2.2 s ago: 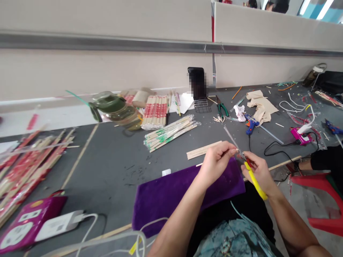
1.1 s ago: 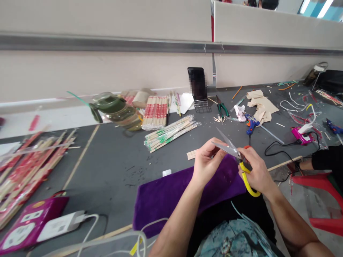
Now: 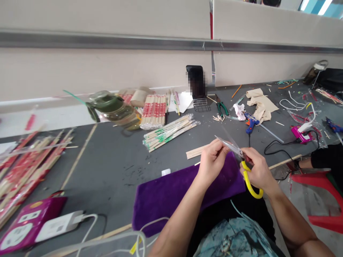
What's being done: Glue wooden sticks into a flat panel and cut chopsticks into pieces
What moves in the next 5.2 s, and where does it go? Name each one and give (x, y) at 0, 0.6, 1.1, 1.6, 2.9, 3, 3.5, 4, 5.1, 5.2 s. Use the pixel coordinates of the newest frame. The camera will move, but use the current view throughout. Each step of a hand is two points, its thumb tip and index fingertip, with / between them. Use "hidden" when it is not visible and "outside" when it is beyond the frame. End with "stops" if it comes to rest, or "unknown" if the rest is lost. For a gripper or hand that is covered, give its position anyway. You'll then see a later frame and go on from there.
scissors with yellow and orange handles: (243, 157) (245, 156) (262, 140) (260, 145) stops
single wooden stick: (225, 146) (227, 145) (230, 142) (198, 133) (205, 144) (204, 145) stops
left hand: (230, 146)/(233, 149) (234, 146)/(236, 151) (229, 143)/(232, 144) (200, 136)/(203, 133) (185, 150)/(188, 150) (183, 151)/(187, 151) (183, 153)/(185, 154) stops
right hand: (243, 168)/(237, 157) (244, 167)/(238, 157) (261, 150)/(261, 140) (259, 153)/(264, 143) (222, 135)/(221, 138) (222, 136)/(220, 139) (223, 137)/(219, 139) stops

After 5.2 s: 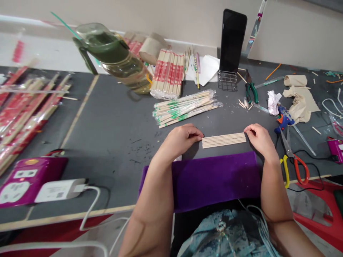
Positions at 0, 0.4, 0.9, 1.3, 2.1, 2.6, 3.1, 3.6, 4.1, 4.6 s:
left hand: (200, 137)/(202, 139) (199, 138)/(202, 139) (200, 138)/(202, 139) (200, 138)/(201, 139) (201, 137)/(202, 138) (220, 140)/(221, 142) stops
right hand: (249, 132)/(244, 134) (251, 132)/(245, 134) (250, 133)/(244, 135) (250, 132)/(244, 135) (250, 131)/(245, 134) (234, 134)/(232, 137) (234, 134)/(232, 137) (257, 133)/(254, 136) (290, 165)/(293, 155) (289, 166)/(298, 154)

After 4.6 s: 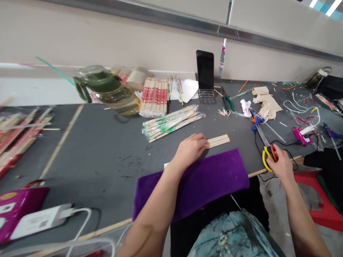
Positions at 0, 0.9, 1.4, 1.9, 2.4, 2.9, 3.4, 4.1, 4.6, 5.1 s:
scissors with yellow and orange handles: (266, 145) (230, 105) (228, 103) stops
blue hot glue gun: (257, 121) (257, 121) (256, 117) (259, 120) (269, 114) (272, 110) (236, 136) (230, 138) stops
right hand: (269, 156)/(273, 144) (231, 112)/(232, 106) (251, 121)/(252, 121) (256, 123)/(258, 124) (264, 117)/(266, 117) (264, 116)/(266, 113) (234, 141)/(235, 138) (229, 143)/(230, 138) stops

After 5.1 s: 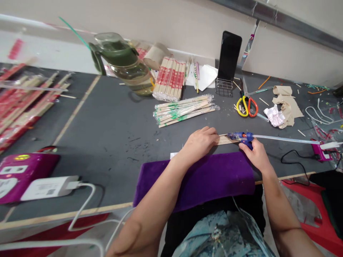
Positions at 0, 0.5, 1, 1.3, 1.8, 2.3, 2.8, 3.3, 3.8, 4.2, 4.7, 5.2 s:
blue hot glue gun: (242, 137) (243, 137) (243, 137) (244, 137) (246, 137) (248, 137) (251, 136) (253, 137) (255, 137) stops
right hand: (241, 143)/(242, 138) (241, 143)/(242, 139) (241, 143)/(242, 139) (242, 143)/(243, 139) (244, 143)/(245, 138) (246, 143)/(247, 138) (248, 143)/(250, 138) (251, 142)/(252, 138) (252, 142)/(253, 138) (253, 142)/(254, 139) stops

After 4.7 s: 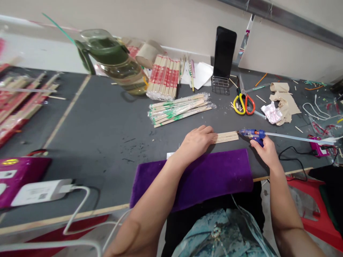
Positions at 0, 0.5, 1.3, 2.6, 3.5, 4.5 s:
blue hot glue gun: (254, 135) (255, 135) (254, 135) (257, 134) (232, 137) (222, 138)
left hand: (213, 139)/(215, 141) (213, 138)/(215, 142) (213, 138)/(215, 141) (213, 138)/(214, 142) (201, 145)/(200, 137) (201, 145)/(197, 139)
right hand: (252, 140)/(253, 137) (252, 140)/(254, 136) (252, 140)/(253, 137) (253, 140)/(252, 141) (228, 145)/(230, 141) (219, 145)/(221, 139)

